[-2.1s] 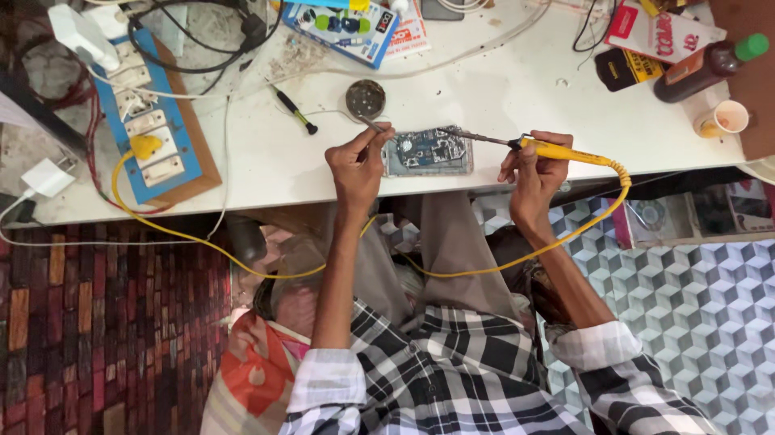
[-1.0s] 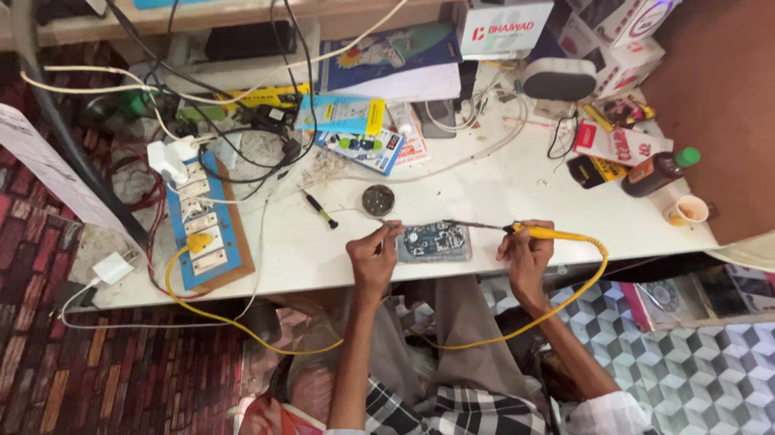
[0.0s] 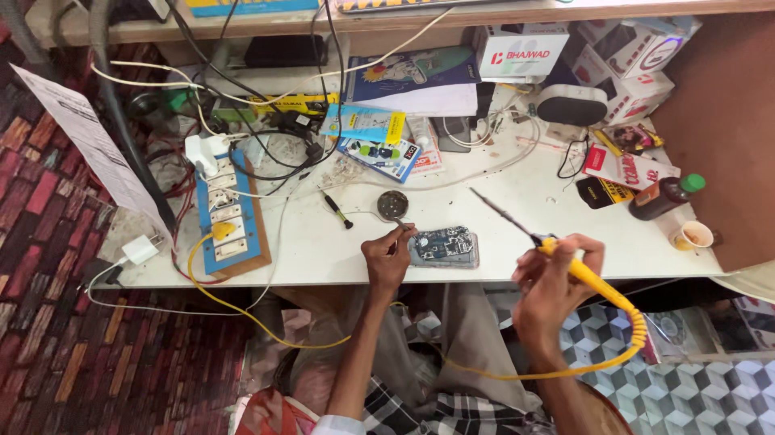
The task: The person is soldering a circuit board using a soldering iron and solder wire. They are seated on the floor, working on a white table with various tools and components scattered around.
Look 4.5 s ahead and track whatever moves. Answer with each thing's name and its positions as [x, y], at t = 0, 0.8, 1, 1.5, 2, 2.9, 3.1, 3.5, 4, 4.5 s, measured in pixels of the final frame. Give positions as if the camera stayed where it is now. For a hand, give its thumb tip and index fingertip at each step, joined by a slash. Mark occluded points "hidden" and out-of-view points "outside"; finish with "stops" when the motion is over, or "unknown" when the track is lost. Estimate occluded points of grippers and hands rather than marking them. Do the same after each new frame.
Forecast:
yellow soldering iron: [559, 251] [579, 283] [636, 314] [660, 284] [604, 261] [429, 180] [431, 183] [438, 179] [432, 183] [505, 203]
metal tweezers: [402, 225] [402, 228] [400, 234] [396, 235] [397, 228] [393, 224] stops
right hand: [567, 242]/[564, 248] [592, 310]/[585, 275] [686, 384]/[673, 331] [691, 373]/[681, 365] [575, 260]/[583, 249] [423, 180]/[423, 178] [423, 183]/[425, 184] [425, 182]/[431, 183] [418, 184]/[426, 187] [520, 195]/[503, 204]

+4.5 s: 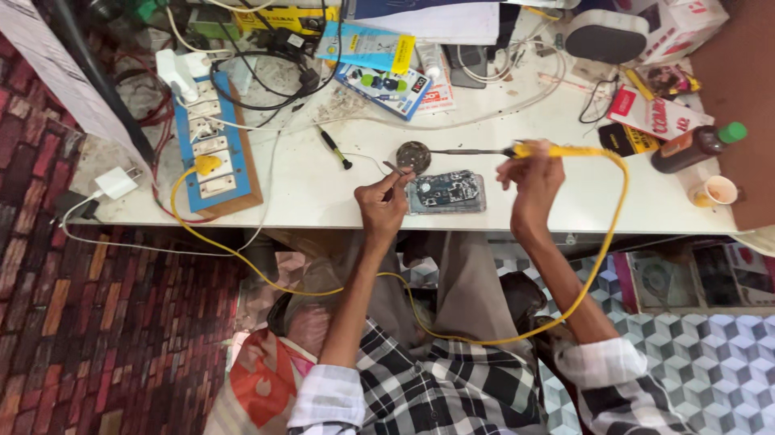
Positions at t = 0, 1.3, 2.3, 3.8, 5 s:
yellow soldering iron: [527, 151] [528, 188] [533, 189] [522, 196] [534, 188]
metal tweezers: [395, 169] [425, 186] [400, 178] [412, 178] [398, 180]
blue circuit board: [447, 190] [449, 200] stops
left hand: [403, 175]/[406, 161] [426, 188]/[427, 176] [408, 184]/[411, 174] [418, 182]/[419, 172] [411, 186]/[414, 177]
right hand: [545, 144]/[523, 152] [538, 183]/[528, 182] [545, 180]/[531, 188] [524, 183]/[523, 194] [535, 182]/[526, 187]

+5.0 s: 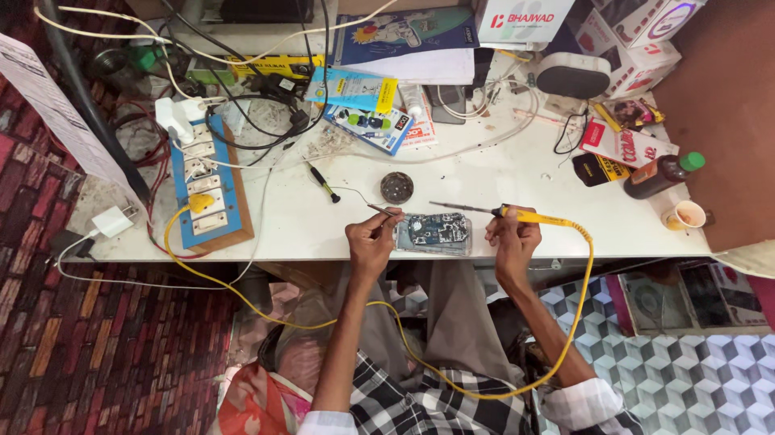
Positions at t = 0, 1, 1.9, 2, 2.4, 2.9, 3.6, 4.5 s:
right hand: [513, 209]/[506, 214] [515, 208]/[515, 220] [504, 207]/[505, 215] [506, 207]/[507, 216] [506, 207]/[508, 216] [504, 208]/[506, 216] [503, 207]/[503, 217] [497, 208]/[501, 219]

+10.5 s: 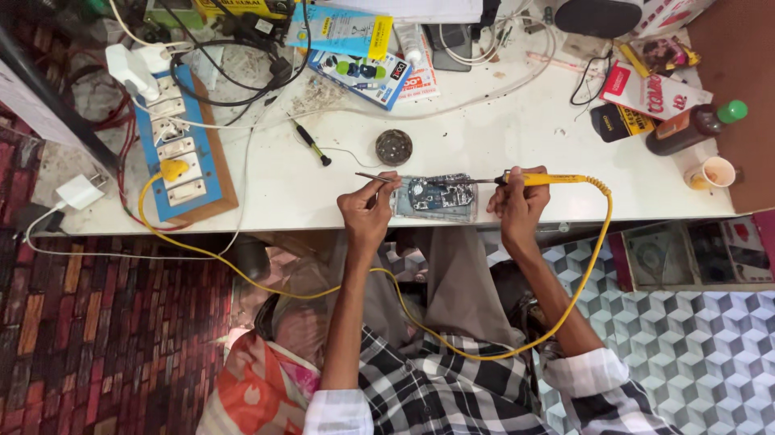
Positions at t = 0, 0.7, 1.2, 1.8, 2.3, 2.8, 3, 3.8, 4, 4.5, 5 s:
yellow soldering iron: [516, 179] [518, 181] [517, 181] [517, 180] [514, 180] [511, 179] [513, 178] [512, 173] [513, 168] [515, 168] [542, 178]
right hand: [518, 167]/[516, 178] [517, 170]/[517, 181] [516, 169]/[515, 180] [516, 169]/[516, 182] [515, 170]/[516, 181] [512, 170]/[511, 179] [515, 168]/[516, 179] [510, 161]/[508, 173] [511, 157]/[509, 170] [512, 157]/[514, 170] [548, 164]/[542, 182]

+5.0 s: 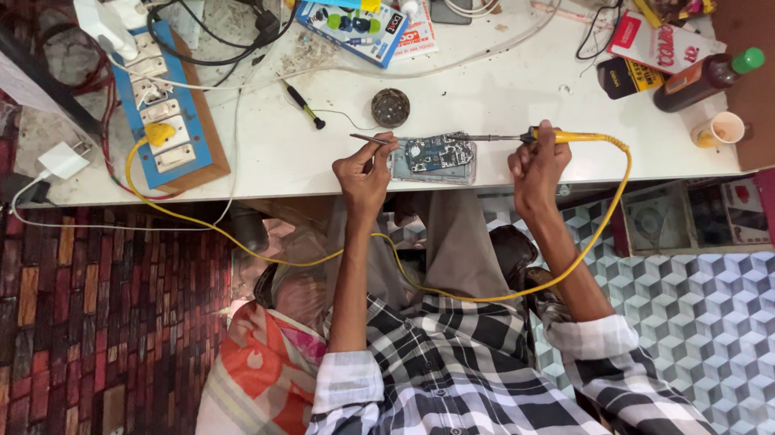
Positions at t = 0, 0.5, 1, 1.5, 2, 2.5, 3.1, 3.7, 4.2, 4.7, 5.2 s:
yellow soldering iron: [541, 137] [515, 139] [509, 138] [513, 136] [513, 135] [511, 133] [516, 133] [519, 130] [512, 132] stops
right hand: [547, 121]/[541, 141] [514, 128]/[513, 138] [508, 126]/[509, 139] [512, 125]/[512, 135] [512, 123]/[511, 135] [509, 121]/[511, 132] [517, 121]/[517, 136] [517, 118]/[516, 132] [510, 120]/[512, 134] [520, 118]/[518, 131] [512, 120]/[511, 134]

